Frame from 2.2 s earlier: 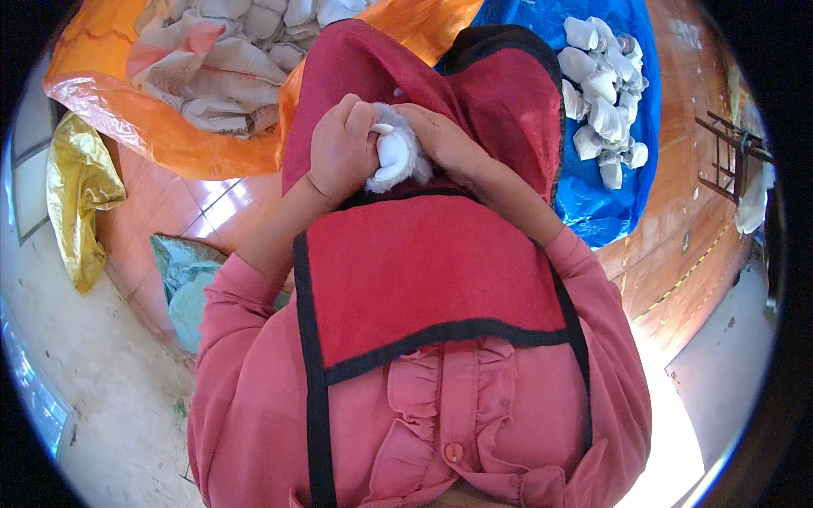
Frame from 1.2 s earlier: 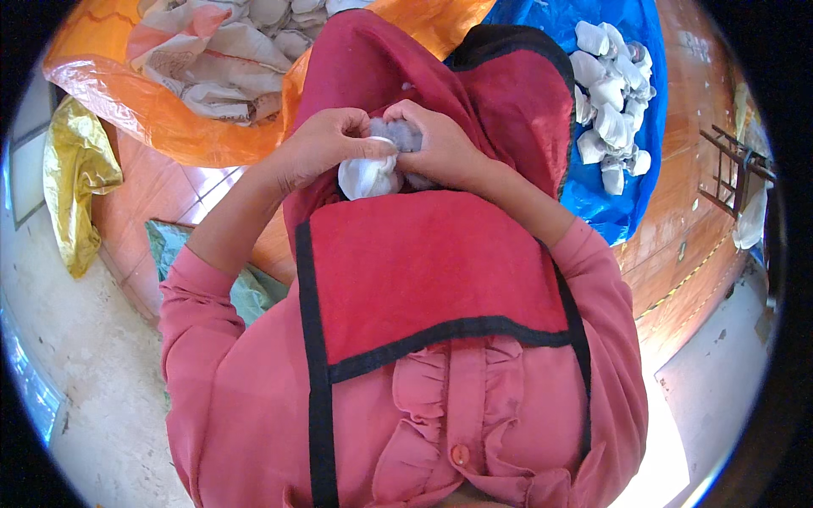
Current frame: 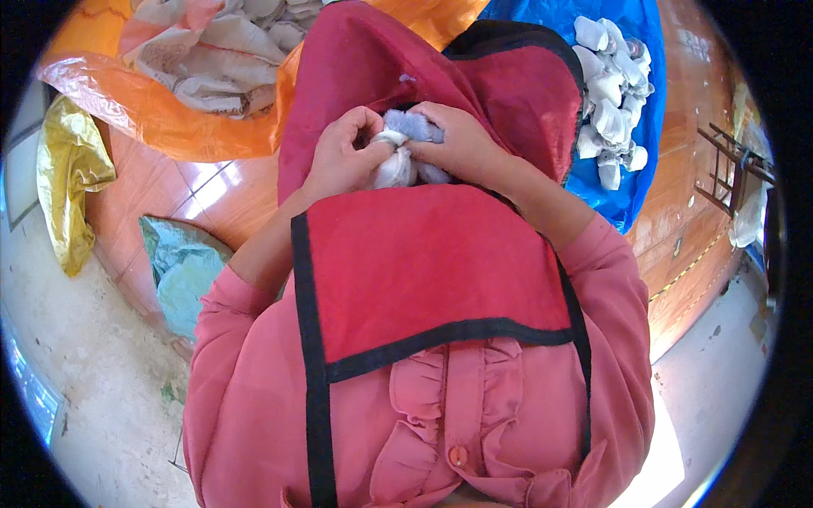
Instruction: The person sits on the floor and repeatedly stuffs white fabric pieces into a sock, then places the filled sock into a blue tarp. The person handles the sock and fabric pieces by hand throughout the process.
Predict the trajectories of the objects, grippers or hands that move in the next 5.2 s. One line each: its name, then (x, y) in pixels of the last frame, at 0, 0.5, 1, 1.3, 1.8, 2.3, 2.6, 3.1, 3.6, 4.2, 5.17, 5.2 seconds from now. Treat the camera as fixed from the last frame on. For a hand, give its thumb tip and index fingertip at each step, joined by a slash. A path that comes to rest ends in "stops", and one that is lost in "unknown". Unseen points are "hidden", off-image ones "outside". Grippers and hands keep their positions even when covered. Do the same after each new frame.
white and gray plush doll shell: (404, 147) (403, 140) (412, 141) (425, 141) (420, 93) (422, 90) (430, 101) (431, 118) (435, 124) (403, 125) (415, 119) (414, 118)
left hand: (387, 149)/(380, 137) (399, 158)/(390, 136) (383, 154)/(382, 128) (392, 142)/(394, 117) (366, 84)/(396, 70) (376, 91)/(408, 85) (422, 134)/(398, 98) (407, 133)/(396, 128) (384, 100)/(389, 110) (358, 85)/(364, 92) (377, 113)/(379, 108) (378, 116)/(382, 110)
right hand: (405, 151)/(408, 125) (402, 134)/(418, 122) (423, 145)/(420, 123) (441, 137)/(431, 120) (463, 79)/(475, 34) (445, 70)/(458, 43) (441, 72)/(463, 51) (435, 92)/(441, 68) (458, 105)/(454, 72) (446, 83)/(423, 64) (421, 122)/(414, 93) (422, 122)/(414, 93)

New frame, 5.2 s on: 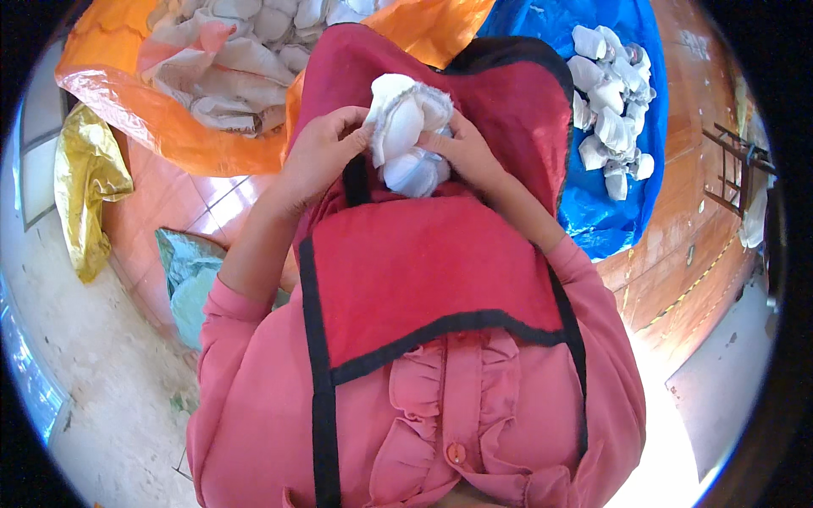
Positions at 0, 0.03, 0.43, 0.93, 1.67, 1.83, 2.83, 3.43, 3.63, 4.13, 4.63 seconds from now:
white and gray plush doll shell: (410, 133) (410, 132) (416, 135) (425, 117) (416, 123) (413, 124) (405, 140) (398, 121) (395, 121) (380, 126) (369, 124)
left hand: (373, 128)/(377, 124) (374, 131)/(379, 126) (395, 160)/(398, 136) (413, 138)/(399, 113) (390, 137)/(394, 97) (397, 141)/(402, 100) (392, 128)/(378, 136) (399, 141)/(384, 132) (383, 131)/(372, 121) (332, 105)/(349, 77) (336, 99)/(341, 71)
right hand: (415, 136)/(411, 109) (416, 136)/(410, 109) (413, 142)/(409, 110) (417, 119)/(426, 88) (412, 132)/(422, 112) (410, 134)/(422, 111) (416, 163)/(415, 129) (404, 120)/(418, 113) (392, 121)/(408, 107) (402, 152)/(402, 116) (395, 135)/(390, 111)

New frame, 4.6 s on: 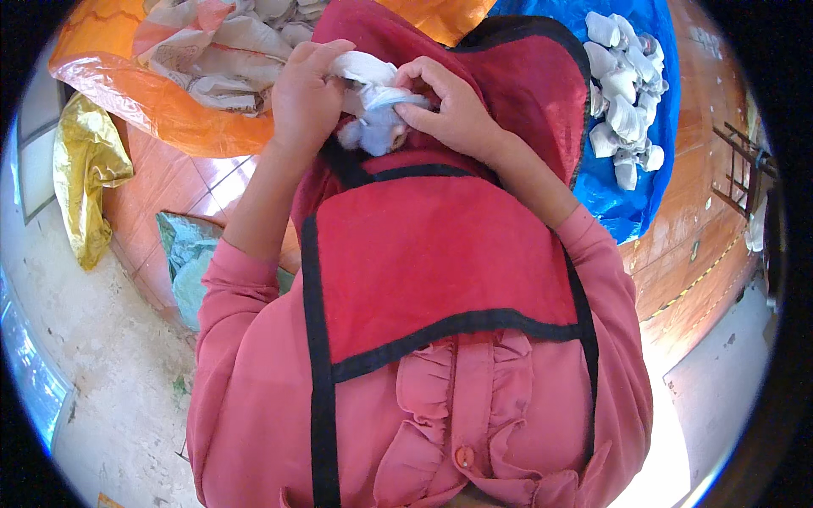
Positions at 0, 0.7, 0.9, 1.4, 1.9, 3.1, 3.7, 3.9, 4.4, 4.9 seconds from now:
white and gray plush doll shell: (376, 102) (387, 90) (386, 89) (385, 101) (378, 96) (407, 109) (396, 117) (391, 120) (389, 116) (408, 107)
left hand: (341, 75)/(346, 45) (343, 85)/(328, 52) (351, 78)/(339, 73) (361, 77)/(338, 57) (345, 79)/(311, 67) (384, 107)/(378, 87) (371, 114)/(363, 89) (369, 111)/(358, 94) (334, 98)/(329, 92) (365, 89)/(362, 80)
right hand: (404, 113)/(399, 87) (425, 79)/(431, 71) (420, 81)/(427, 67) (405, 116)/(413, 92) (411, 116)/(413, 82) (410, 116)/(399, 112) (408, 121)/(386, 108) (405, 125)/(384, 117) (412, 115)/(408, 119) (428, 45)/(415, 78)

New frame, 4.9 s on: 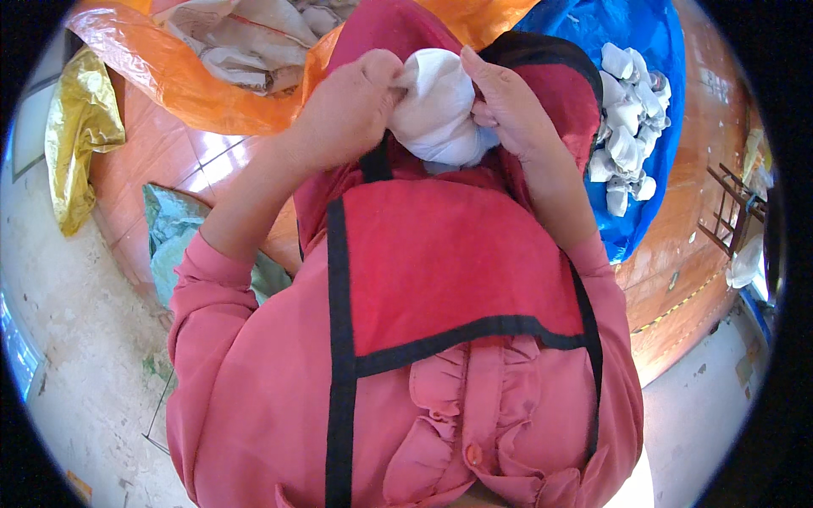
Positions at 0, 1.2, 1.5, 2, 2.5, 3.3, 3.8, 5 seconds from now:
white and gray plush doll shell: (438, 110) (412, 100) (413, 100) (420, 97) (432, 101) (398, 79) (430, 61) (456, 106)
left hand: (398, 86)/(396, 75) (382, 55)/(393, 42) (397, 70)/(395, 43) (415, 89)/(403, 66) (435, 106)/(428, 86) (363, 24)/(362, 21) (374, 38)/(382, 28) (451, 126)/(471, 122)
right hand: (469, 54)/(449, 84) (415, 140)/(424, 128) (416, 122)/(409, 118) (439, 108)/(423, 105) (459, 102)/(427, 110) (462, 91)/(449, 75) (443, 101)/(448, 46) (457, 87)/(449, 68)

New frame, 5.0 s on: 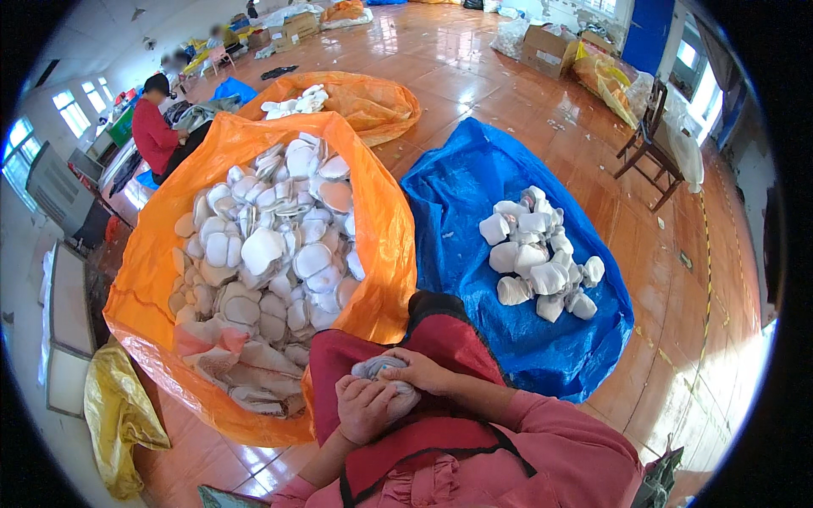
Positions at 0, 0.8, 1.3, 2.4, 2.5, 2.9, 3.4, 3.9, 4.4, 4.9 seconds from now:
white and gray plush doll shell: (387, 384) (386, 382) (382, 390) (357, 355) (356, 355) (356, 360) (342, 356) (348, 364) stops
left hand: (389, 396)/(395, 389) (382, 390)/(370, 385) (380, 398)/(360, 383) (347, 356)/(338, 345) (340, 350)/(338, 341) (323, 349)/(332, 340) (311, 351)/(331, 336) (338, 363)/(331, 358) (337, 362)/(333, 356) (329, 364)/(335, 357)

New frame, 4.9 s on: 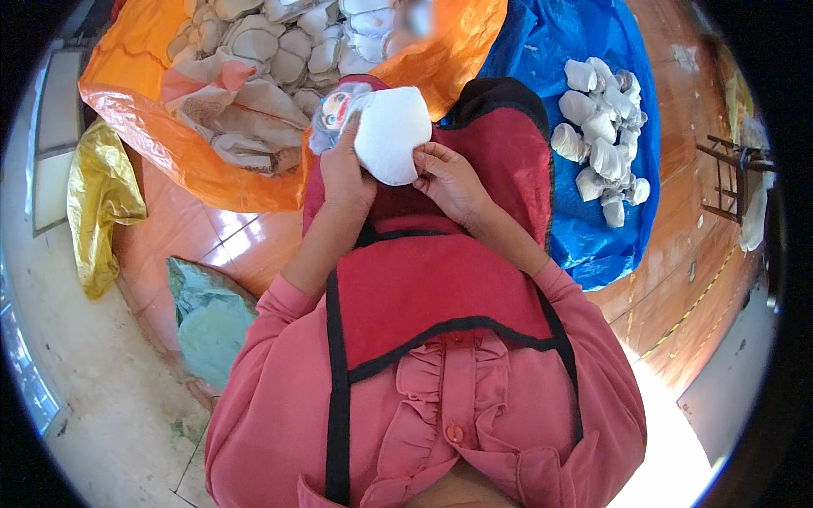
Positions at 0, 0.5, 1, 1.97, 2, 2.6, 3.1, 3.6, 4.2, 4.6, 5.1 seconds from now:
white and gray plush doll shell: (377, 131) (374, 137) (376, 135) (377, 136) (376, 136) (366, 127) (385, 137) (410, 151) (416, 156) (416, 159) (412, 161)
left hand: (354, 116)/(363, 110) (344, 118)/(353, 113) (365, 125)/(339, 116) (364, 124)/(347, 115) (361, 124)/(347, 115) (337, 108)/(341, 101) (379, 124)/(365, 105) (401, 146)/(378, 116) (409, 159)/(398, 149) (405, 162)/(391, 167) (401, 145)/(380, 132)
right hand: (418, 153)/(415, 151) (420, 152)/(408, 146) (420, 153)/(415, 151) (420, 162)/(411, 154) (421, 163)/(411, 155) (426, 153)/(417, 133) (416, 167)/(408, 141) (436, 156)/(446, 128) (436, 153)/(437, 143) (430, 157)/(427, 147) (426, 170)/(423, 147)

